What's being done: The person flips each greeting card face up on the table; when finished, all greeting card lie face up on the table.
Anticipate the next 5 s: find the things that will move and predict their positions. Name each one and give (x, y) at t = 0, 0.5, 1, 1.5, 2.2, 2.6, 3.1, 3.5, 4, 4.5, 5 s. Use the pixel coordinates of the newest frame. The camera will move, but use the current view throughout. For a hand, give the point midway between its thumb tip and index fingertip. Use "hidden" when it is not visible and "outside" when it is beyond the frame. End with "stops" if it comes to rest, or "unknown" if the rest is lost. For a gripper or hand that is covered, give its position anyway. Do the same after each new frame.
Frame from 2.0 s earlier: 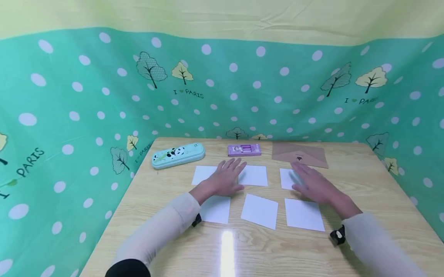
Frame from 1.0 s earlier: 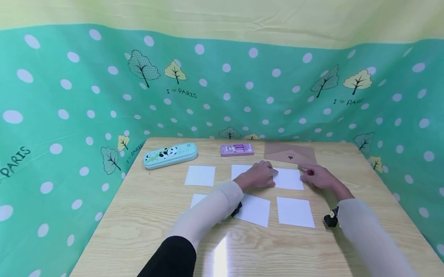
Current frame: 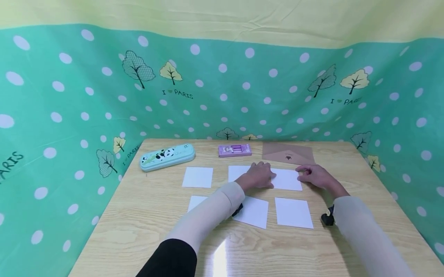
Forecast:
greeting card with red blossom branch: (287, 179) (287, 181) (289, 180) (289, 169) (286, 174) (286, 179) stops
left hand: (274, 184) (274, 184) (274, 181) (271, 174) (275, 172) (275, 179) (275, 179) (275, 179) (277, 189) (280, 213) (280, 213)
right hand: (296, 175) (297, 174) (298, 171) (303, 170) (297, 173) (295, 177) (294, 178) (294, 178) (300, 184) (303, 200) (304, 205)

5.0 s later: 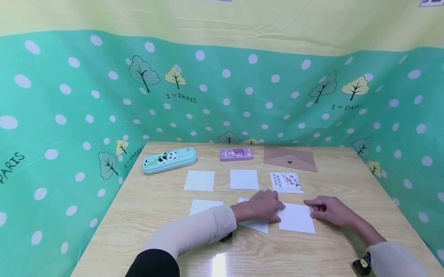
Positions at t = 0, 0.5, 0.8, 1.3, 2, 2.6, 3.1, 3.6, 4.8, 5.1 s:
greeting card with red calligraphy: (296, 218) (296, 217) (296, 218) (297, 217) (295, 207) (297, 199) (296, 205) (297, 210) (296, 213) (285, 209)
left hand: (282, 217) (282, 218) (282, 218) (283, 215) (280, 201) (281, 201) (282, 207) (281, 216) (281, 210) (266, 198)
right hand: (306, 209) (306, 211) (305, 210) (304, 208) (309, 202) (310, 199) (303, 202) (303, 207) (304, 204) (301, 192)

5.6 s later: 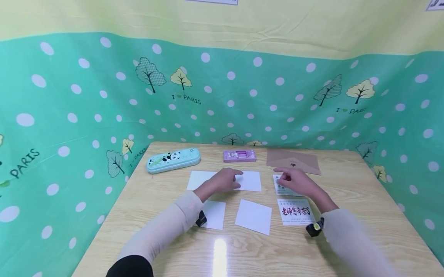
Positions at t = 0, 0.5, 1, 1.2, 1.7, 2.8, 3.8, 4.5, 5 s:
right hand: (275, 177) (257, 174) (257, 176) (257, 177) (256, 177) (258, 173) (259, 184) stops

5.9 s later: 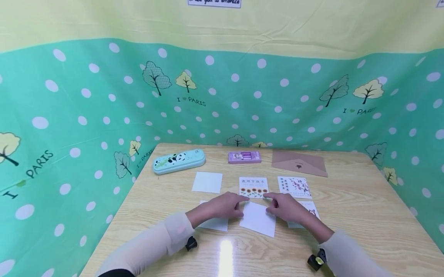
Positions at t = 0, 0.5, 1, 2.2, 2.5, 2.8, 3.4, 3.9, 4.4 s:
sunflower greeting card: (258, 219) (258, 218) (256, 217) (256, 219) (257, 217) (258, 207) (259, 210) (259, 216) (259, 215)
right hand: (264, 204) (267, 212) (268, 216) (265, 213) (267, 210) (269, 207) (269, 213) (268, 217) (267, 218)

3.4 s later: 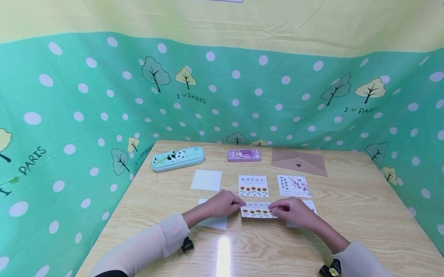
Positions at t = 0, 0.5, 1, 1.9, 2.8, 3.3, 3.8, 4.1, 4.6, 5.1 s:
sunflower greeting card: (259, 210) (260, 215) (259, 215) (261, 218) (248, 220) stops
left hand: (241, 208) (247, 213) (247, 212) (246, 211) (200, 185) (192, 181) stops
right hand: (268, 213) (267, 216) (267, 217) (268, 216) (232, 183) (217, 175) stops

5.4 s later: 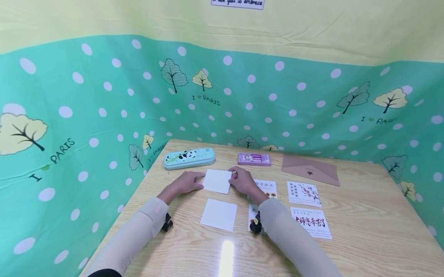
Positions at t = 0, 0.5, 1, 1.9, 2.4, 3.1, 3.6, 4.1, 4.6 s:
sunflower greeting card: (217, 181) (218, 179) (222, 176) (224, 184) stops
left hand: (202, 182) (201, 184) (205, 179) (214, 181) (214, 183) (213, 183) (211, 187) (209, 205) (205, 214)
right hand: (226, 176) (229, 175) (233, 178) (232, 183) (231, 186) (230, 187) (234, 190) (232, 204) (231, 208)

